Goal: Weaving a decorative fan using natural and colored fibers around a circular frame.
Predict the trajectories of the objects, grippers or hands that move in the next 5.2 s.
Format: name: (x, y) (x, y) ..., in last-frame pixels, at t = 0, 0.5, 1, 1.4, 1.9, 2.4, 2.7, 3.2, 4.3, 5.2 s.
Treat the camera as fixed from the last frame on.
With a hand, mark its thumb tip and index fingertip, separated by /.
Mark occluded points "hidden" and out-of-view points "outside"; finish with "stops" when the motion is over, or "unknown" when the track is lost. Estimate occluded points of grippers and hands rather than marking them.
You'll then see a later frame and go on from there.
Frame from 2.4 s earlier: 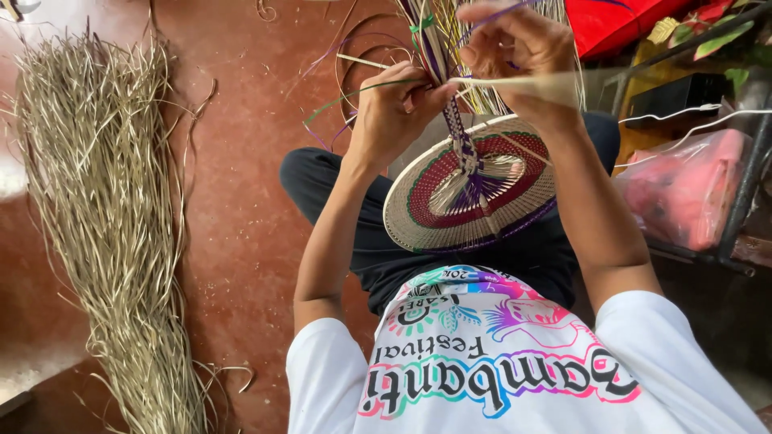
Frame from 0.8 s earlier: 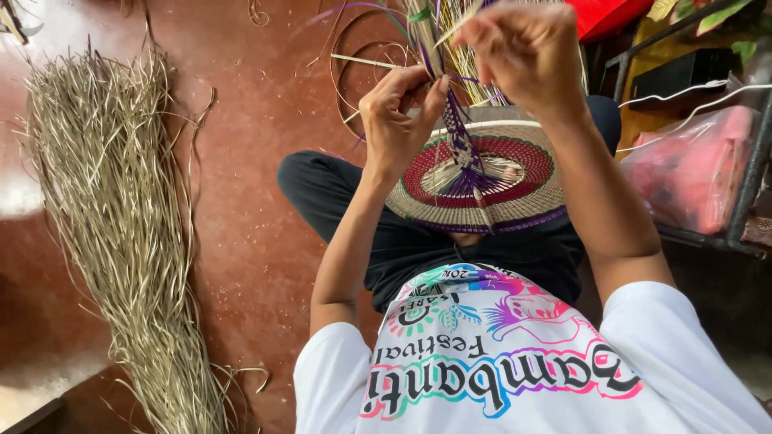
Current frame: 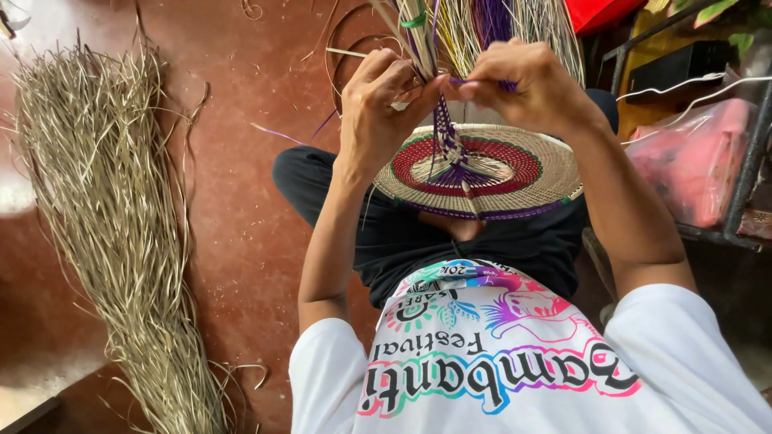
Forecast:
round woven fan with fiber handle: (464, 163) (446, 159) (432, 177) (445, 173) (439, 185) (444, 175) (445, 170) (443, 176) stops
left hand: (446, 82)/(427, 81) (409, 95)/(415, 73) (392, 84)/(391, 68) (408, 68)/(419, 67) (414, 75)/(417, 73) (411, 75)/(413, 75) (409, 76)/(413, 72) (406, 74)/(412, 75) (408, 73)/(403, 84) (402, 66)/(392, 82)
right hand: (462, 94)/(467, 90) (467, 37)/(453, 40) (392, 103)/(393, 102) (442, 65)/(447, 35) (396, 109)/(393, 109) (419, 78)/(424, 75) (430, 81)/(428, 78) (424, 88)/(421, 95) (409, 88)/(414, 77) (426, 106)/(414, 101)

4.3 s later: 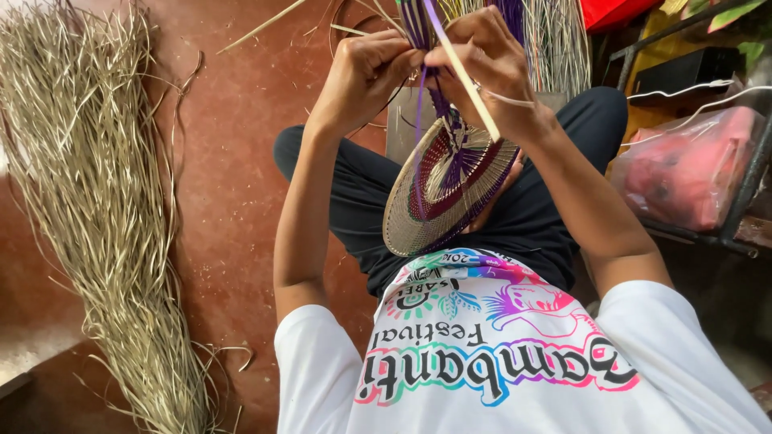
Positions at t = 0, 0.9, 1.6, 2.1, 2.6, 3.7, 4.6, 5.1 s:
round woven fan with fiber handle: (451, 166) (448, 163) (451, 117) (433, 124) (459, 129) (449, 129) stops
left hand: (424, 58)/(417, 69) (420, 49)/(407, 66) (453, 44)/(435, 45) (441, 35)/outside (467, 66)/(453, 45) (454, 70)/(445, 59) (423, 106)/(426, 77) (443, 43)/outside
right hand: (422, 74)/(429, 62) (439, 94)/(427, 88) (474, 26)/outside (449, 88)/(468, 91) outside/(493, 3) (481, 11)/outside (432, 56)/(449, 56) (442, 60)/(444, 59)

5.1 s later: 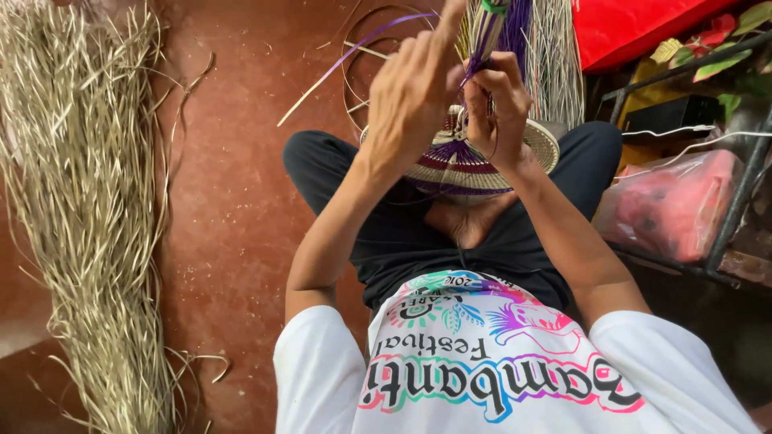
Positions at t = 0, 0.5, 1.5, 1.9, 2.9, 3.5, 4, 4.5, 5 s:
left hand: (467, 65)/(453, 5) (434, 78)/(431, 13) (487, 96)/(488, 76) (452, 69)/(460, 67) (483, 112)/(501, 77) (479, 67)/(469, 15) (444, 64)/(468, 70) (454, 75)/(452, 77) (453, 48)/(455, 50)
right hand: (466, 80)/(466, 79) (459, 82)/(458, 80) (626, 5)/(612, 16) (546, 61)/(533, 56) (439, 71)/(434, 60) (465, 65)/(455, 59) (456, 29)/(450, 31) unknown

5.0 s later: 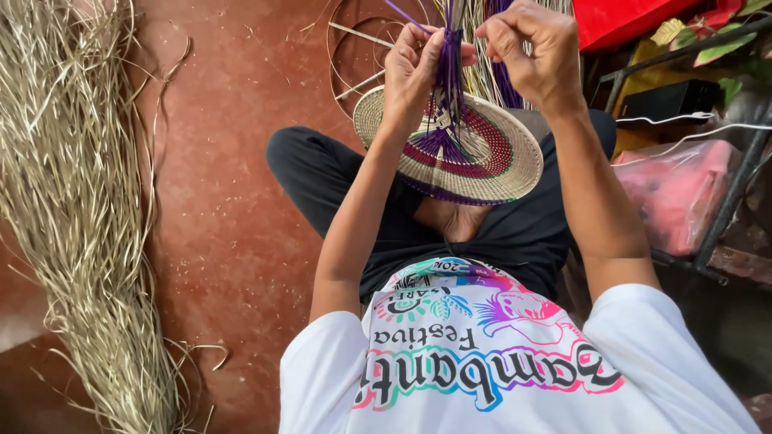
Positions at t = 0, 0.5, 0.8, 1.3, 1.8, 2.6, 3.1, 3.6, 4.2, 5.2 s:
left hand: (441, 37)/(443, 38) (448, 61)/(442, 37) (444, 50)/(446, 21) (458, 52)/(459, 35) (455, 57)/(453, 35) (454, 61)/(456, 40) (450, 66)/(466, 76) (446, 46)/(454, 52) (428, 67)/(427, 77) (477, 113)/(468, 106)
right hand: (488, 26)/(479, 38) (432, 53)/(429, 23) (467, 54)/(462, 52) (473, 43)/(473, 18) (466, 48)/(466, 45) (488, 63)/(476, 40) (454, 44)/(452, 47) (460, 82)/(463, 67) (463, 76)/(438, 71) (609, 18)/(592, 26)

